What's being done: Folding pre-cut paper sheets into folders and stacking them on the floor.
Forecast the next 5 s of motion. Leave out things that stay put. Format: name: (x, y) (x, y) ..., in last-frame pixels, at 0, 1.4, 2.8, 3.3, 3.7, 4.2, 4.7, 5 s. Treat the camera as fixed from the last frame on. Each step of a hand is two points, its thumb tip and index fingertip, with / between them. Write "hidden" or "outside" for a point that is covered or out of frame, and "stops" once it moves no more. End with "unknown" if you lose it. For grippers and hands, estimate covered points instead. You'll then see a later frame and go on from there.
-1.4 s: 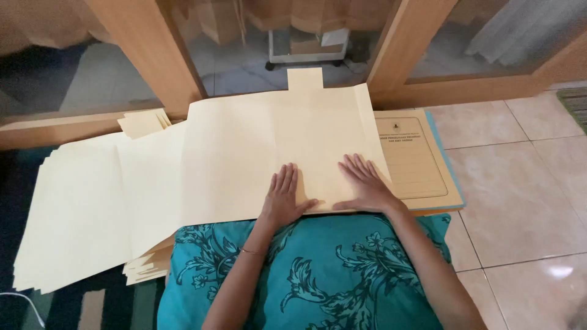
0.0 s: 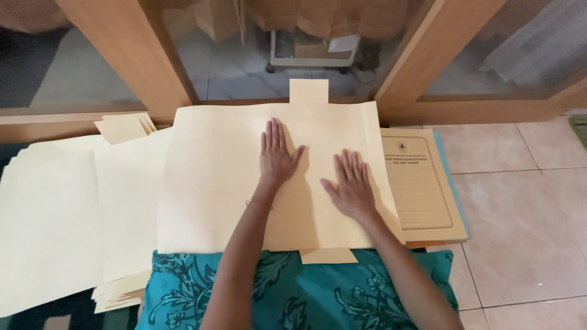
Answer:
cream paper folder with flaps: (273, 176) (270, 177) (264, 171) (60, 184) (45, 226) (82, 221) (86, 215) (86, 215)
left hand: (305, 148)/(280, 124) (305, 185)/(280, 160) (305, 185)/(274, 159) (133, 200)/(88, 188) (134, 208)/(121, 216) (194, 169)/(191, 169) (308, 197)/(267, 167) (310, 192)/(274, 163)
right hand: (323, 181)/(336, 156) (351, 169)/(382, 154) (366, 152)/(368, 133) (158, 142)/(159, 114) (160, 189)/(163, 175) (201, 167)/(203, 163) (338, 177)/(370, 161) (332, 173)/(363, 157)

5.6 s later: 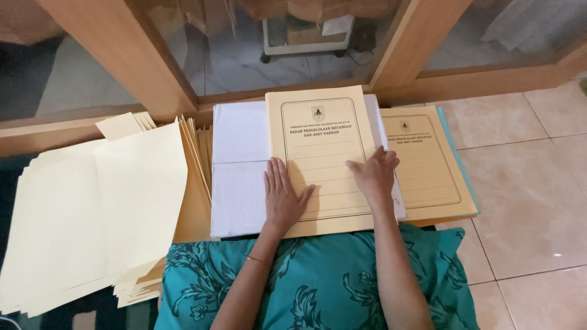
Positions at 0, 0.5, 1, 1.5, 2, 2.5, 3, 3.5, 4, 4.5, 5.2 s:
cream paper folder with flaps: (327, 159) (327, 159) (327, 160) (292, 172) (262, 169) (266, 165) (268, 169) (267, 168) (273, 172) (280, 166) (275, 173)
left hand: (317, 185)/(281, 160) (317, 186)/(282, 162) (314, 186)/(281, 162) (233, 186)/(209, 145) (209, 182)/(166, 154) (288, 180)/(274, 161) (291, 185)/(276, 165) (290, 185)/(275, 164) (293, 189)/(276, 169) (294, 111)/(275, 93) (308, 193)/(288, 168)
right hand: (348, 163)/(381, 149) (359, 167)/(381, 156) (348, 155)/(367, 144) (305, 189)/(280, 157) (254, 209)/(254, 181) (288, 167)/(294, 147) (279, 132)/(293, 107) (292, 105)/(305, 87) (336, 135)/(356, 113) (348, 159)/(366, 134) (338, 130)/(358, 110)

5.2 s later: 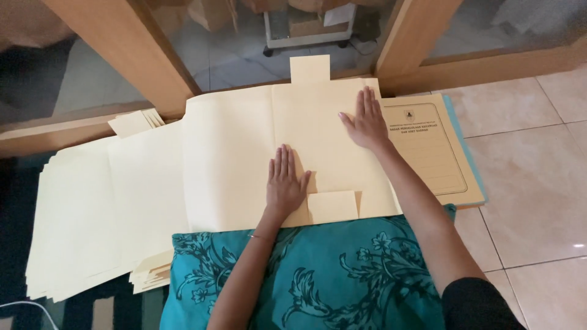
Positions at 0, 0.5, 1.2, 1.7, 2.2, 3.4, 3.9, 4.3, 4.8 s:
cream paper folder with flaps: (279, 156) (283, 151) (278, 153) (277, 155) (277, 153) (146, 134) (111, 183) (121, 198) (134, 197)
left hand: (310, 174)/(291, 150) (314, 205)/(300, 166) (331, 222)/(307, 174) (310, 158)/(284, 135) unknown
right hand: (340, 113)/(360, 93) (357, 200)/(375, 161) (331, 164)/(345, 132) (336, 103)/(362, 82) (362, 143)/(380, 129) (186, 80)/(177, 46) (191, 159)/(199, 155) (205, 151)/(216, 142) (363, 160)/(391, 153)

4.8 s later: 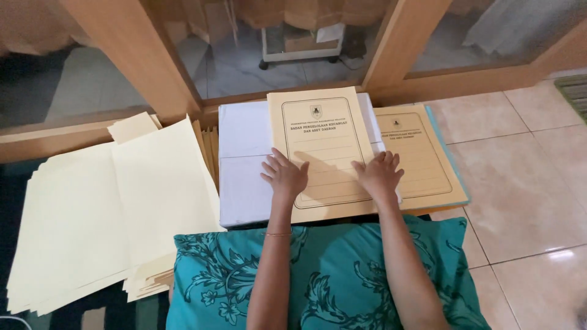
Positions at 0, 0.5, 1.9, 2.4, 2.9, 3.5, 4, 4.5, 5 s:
cream paper folder with flaps: (325, 152) (335, 147) (278, 155) (278, 155) (276, 160) (283, 159) (290, 159) (285, 161) (286, 174)
left hand: (308, 162)/(273, 152) (327, 168)/(292, 156) (291, 165)/(280, 148) (293, 165)/(282, 148) (295, 146)/(282, 129) (298, 141)/(284, 126) (297, 110)/(282, 97) (303, 137)/(286, 122) (317, 198)/(298, 172)
right hand: (355, 163)/(381, 156) (362, 152)/(381, 153) (297, 169)/(295, 154) (285, 120)/(296, 102) (287, 111)/(296, 92) (336, 106)/(352, 90) (359, 174)/(373, 148) (352, 172)/(369, 147) (352, 201)/(362, 164)

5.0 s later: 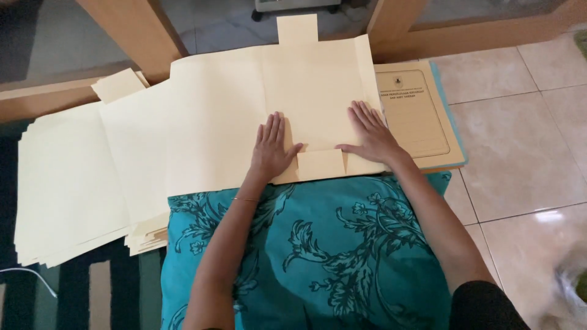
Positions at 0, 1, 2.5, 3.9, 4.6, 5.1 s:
cream paper folder with flaps: (269, 116) (270, 113) (269, 115) outside (84, 160) (103, 154)
left hand: (302, 144)/(283, 118) (304, 141)/(277, 115) (297, 112)/(273, 94) (114, 118)/(91, 118) (172, 111)/(177, 119) (269, 110)/(253, 104)
right hand: (337, 148)/(349, 110) (331, 113)/(350, 89) (348, 106)/(379, 98) (133, 85)/(140, 84) (192, 116)/(202, 117) (299, 111)/(314, 108)

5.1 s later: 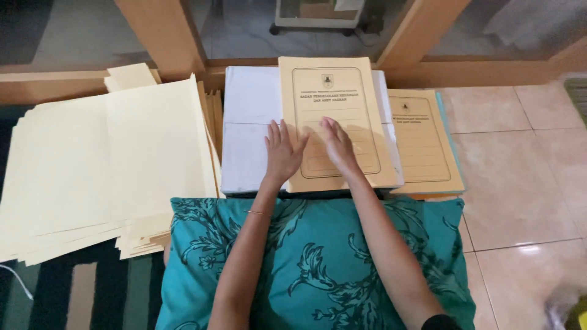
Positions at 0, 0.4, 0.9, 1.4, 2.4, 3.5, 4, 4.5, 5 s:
cream paper folder with flaps: (334, 122) (339, 122) (343, 120) (345, 118) (295, 123) (291, 128) stops
left hand: (306, 130)/(285, 122) (322, 148)/(296, 128) (322, 153)/(296, 127) (307, 118)/(289, 105) (224, 133)/(204, 126) (310, 146)/(295, 125) stops
right hand: (324, 132)/(338, 130) (356, 135)/(378, 129) (369, 119)/(388, 112) (378, 97)/(346, 85) (282, 163)/(277, 142) (297, 96)/(312, 79) (297, 79)/(311, 59) (329, 85)/(348, 66) (357, 132)/(380, 113)

